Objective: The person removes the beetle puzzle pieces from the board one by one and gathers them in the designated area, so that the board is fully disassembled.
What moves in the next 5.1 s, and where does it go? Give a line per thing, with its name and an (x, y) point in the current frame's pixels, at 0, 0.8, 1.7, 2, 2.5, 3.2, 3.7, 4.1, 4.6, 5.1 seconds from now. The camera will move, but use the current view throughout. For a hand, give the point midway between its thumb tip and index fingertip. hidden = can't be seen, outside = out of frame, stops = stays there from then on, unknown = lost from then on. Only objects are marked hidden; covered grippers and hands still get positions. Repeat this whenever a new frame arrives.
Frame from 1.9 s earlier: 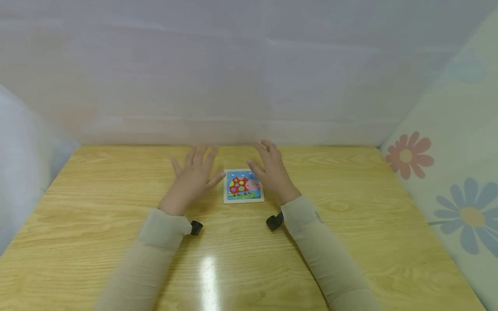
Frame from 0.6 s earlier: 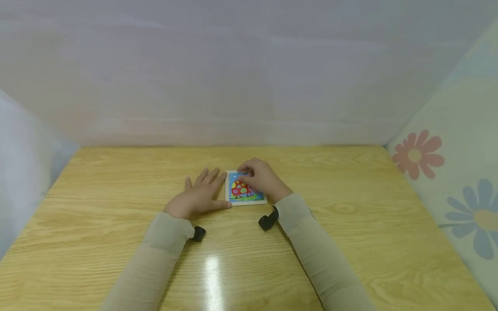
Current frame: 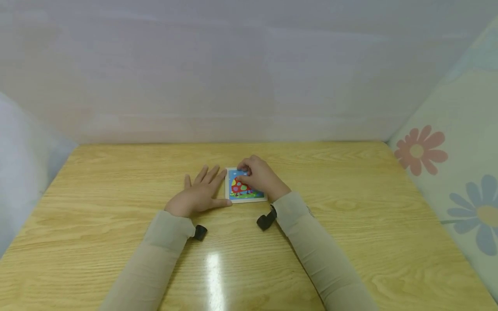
blue corner puzzle piece with red and yellow tip: (233, 175) (233, 175) (234, 174) (235, 174) (234, 173) (239, 170) (257, 158) (270, 157) (276, 158) (277, 159)
right hand: (230, 174) (230, 174) (231, 174) (231, 173) (232, 170) (236, 164) (255, 154) (267, 151) (273, 153) (274, 153)

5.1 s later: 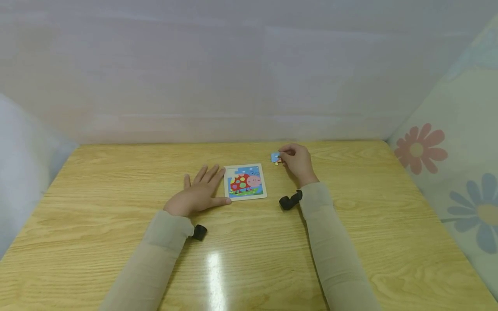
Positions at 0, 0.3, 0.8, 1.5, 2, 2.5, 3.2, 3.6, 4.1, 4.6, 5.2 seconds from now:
right hand: (274, 153) (273, 153) (264, 153) (244, 167) (238, 172) stops

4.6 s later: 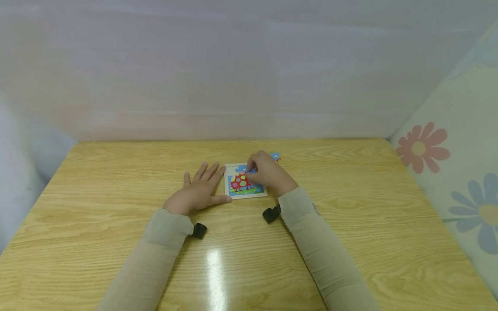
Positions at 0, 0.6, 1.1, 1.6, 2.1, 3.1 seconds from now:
blue edge puzzle piece with red strip: (243, 169) (244, 169) (244, 169) (245, 167) (254, 160) (291, 153)
right hand: (240, 173) (240, 170) (242, 165) (243, 162) (253, 155) (292, 148)

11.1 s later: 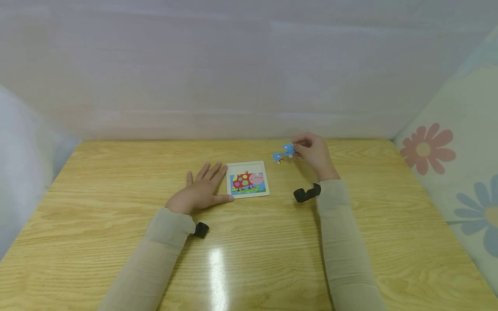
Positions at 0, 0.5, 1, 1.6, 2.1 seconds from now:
blue sky corner puzzle piece: (289, 150) (307, 148) (317, 151) stops
right hand: (286, 144) (305, 143) (316, 146) (319, 148) (313, 145)

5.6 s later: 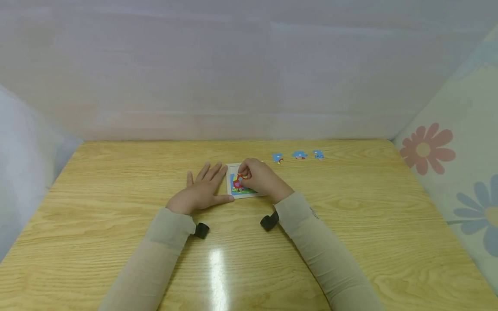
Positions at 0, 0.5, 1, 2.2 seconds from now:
red spotted puzzle piece with blue edge: (235, 181) (237, 180) (236, 179) (249, 173)
right hand: (233, 179) (234, 174) (233, 174) (246, 167)

